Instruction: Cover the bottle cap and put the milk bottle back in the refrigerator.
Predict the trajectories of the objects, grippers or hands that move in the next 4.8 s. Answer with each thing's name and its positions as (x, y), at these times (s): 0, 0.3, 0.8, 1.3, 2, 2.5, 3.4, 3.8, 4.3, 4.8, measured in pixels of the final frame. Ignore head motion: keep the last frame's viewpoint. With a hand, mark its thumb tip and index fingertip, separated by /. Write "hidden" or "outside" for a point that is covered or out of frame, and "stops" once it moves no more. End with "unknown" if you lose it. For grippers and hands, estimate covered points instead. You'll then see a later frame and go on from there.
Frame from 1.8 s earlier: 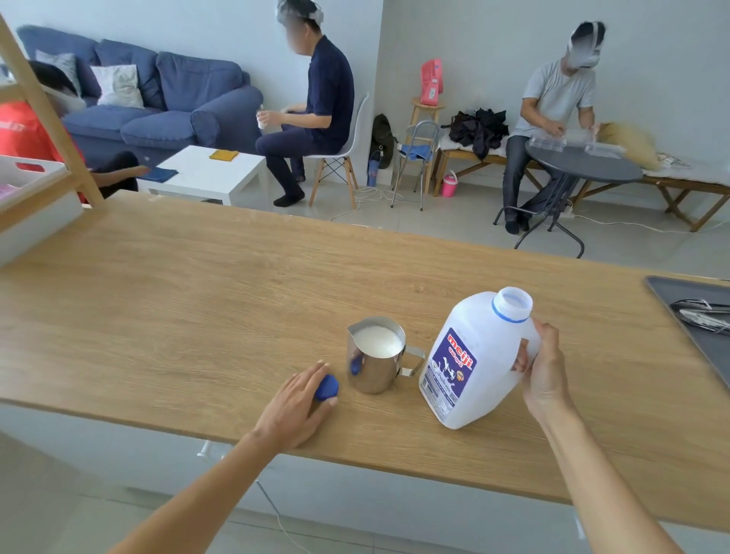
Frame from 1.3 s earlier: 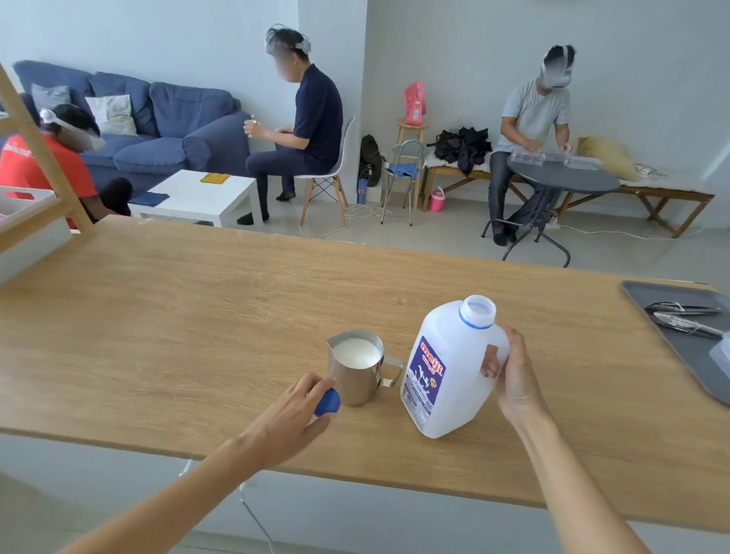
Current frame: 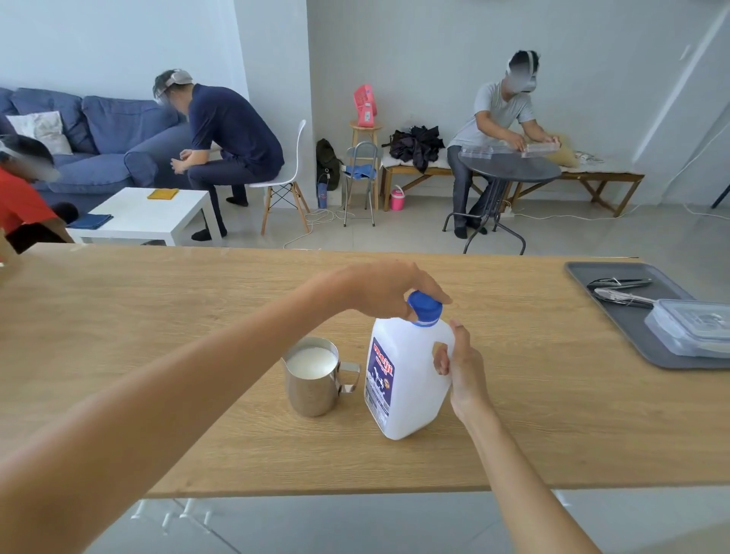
white plastic Meiji milk bottle: (409, 374) (409, 374) (409, 373) (409, 372) (430, 365) (342, 384) hidden hidden hidden hidden
blue bottle cap: (424, 306) (426, 305) (426, 305) (425, 307) (471, 284) (357, 288) hidden hidden hidden hidden
left hand: (413, 314)/(447, 295) (440, 325)/(434, 293) (438, 325)/(428, 297) (429, 322)/(429, 285) (354, 378)/(388, 411) (289, 426)/(319, 441) unknown
right hand: (451, 321)/(454, 363) (451, 320)/(452, 361) (451, 320)/(453, 364) (452, 320)/(454, 363) (486, 301)/(483, 334) (378, 307)/(396, 354) unknown

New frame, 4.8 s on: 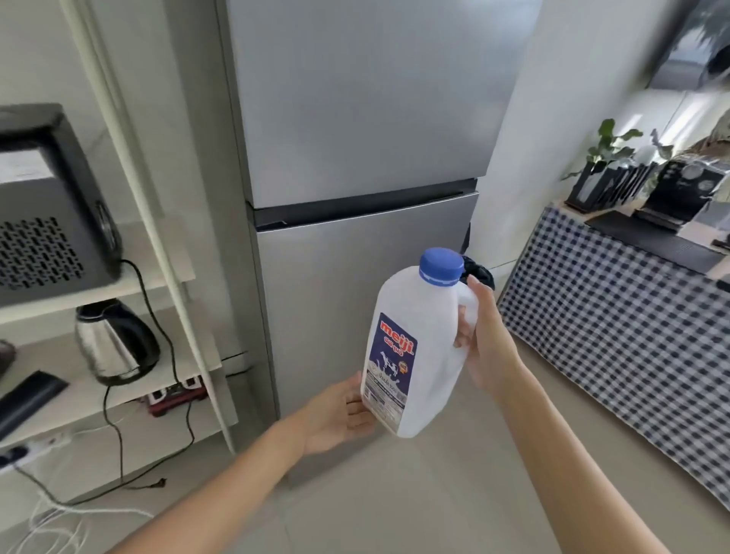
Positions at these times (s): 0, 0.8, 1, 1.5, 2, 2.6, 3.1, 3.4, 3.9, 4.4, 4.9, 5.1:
white plastic Meiji milk bottle: (417, 345) (416, 361) (422, 364) (421, 367) (451, 393) (540, 459) outside outside outside (696, 400) (589, 327) (570, 317)
blue bottle cap: (441, 266) (449, 296) (453, 302) (448, 304) (469, 312) (561, 364) outside outside outside outside (644, 339) (613, 329)
gray lower refrigerator door: (348, 314) (348, 314) (362, 328) (362, 328) (380, 345) (405, 361) (461, 397) (490, 380) (502, 355) (511, 335) (505, 325) (513, 325)
left hand: (367, 374)/(381, 399) (287, 253)/(318, 213) (282, 261)/(309, 211) (283, 262)/(309, 215) (330, 301)/(343, 253) (418, 330)/(416, 290) (600, 385)/(602, 335) (697, 395)/(696, 339) outside (675, 288)/(681, 253) (595, 246)/(598, 216) (583, 240)/(593, 209)
right hand: (464, 281)/(460, 318) (469, 310)/(483, 356) (475, 316)/(489, 363) (468, 320)/(481, 366) (494, 328)/(507, 377) (576, 385)/(578, 422) outside outside outside outside (650, 354)/(641, 401) (622, 343)/(607, 378)

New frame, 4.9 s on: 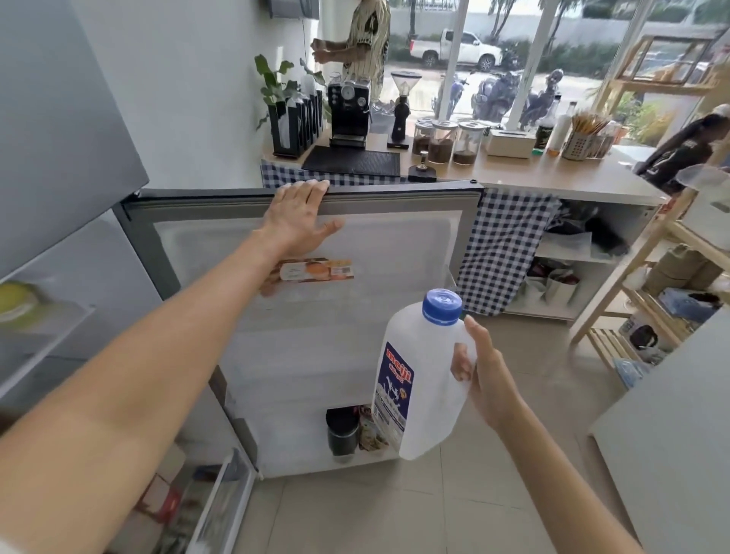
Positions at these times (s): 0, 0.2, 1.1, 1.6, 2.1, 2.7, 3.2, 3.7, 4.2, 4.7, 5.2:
white plastic Meiji milk bottle: (422, 377) (393, 371) (303, 362) (298, 361) (311, 355) (313, 354) (328, 372) (328, 372) (328, 372) hidden hidden
blue bottle cap: (443, 305) (413, 308) (266, 358) (279, 337) (314, 309) (322, 310) hidden hidden hidden hidden hidden
gray lower refrigerator door: (308, 331) (313, 325) (324, 317) (327, 317) (331, 316) (332, 319) (327, 322) (343, 349) (371, 430) outside outside
left hand: (342, 219)/(323, 179) (326, 217)/(313, 173) (319, 221)/(302, 177) (319, 224)/(302, 177) (321, 223)/(303, 179) (322, 224)/(303, 179) (371, 200)/(347, 182) (362, 200)/(344, 206) (454, 303)/(431, 256) outside/(361, 427) outside
right hand: (460, 323)/(475, 369) (431, 323)/(437, 361) (301, 364)/(303, 354) (301, 355)/(303, 362) (333, 335)/(330, 350) (344, 332)/(326, 350) (410, 357)/(399, 361) (481, 312)/(472, 311) (463, 436)/(486, 377) outside outside

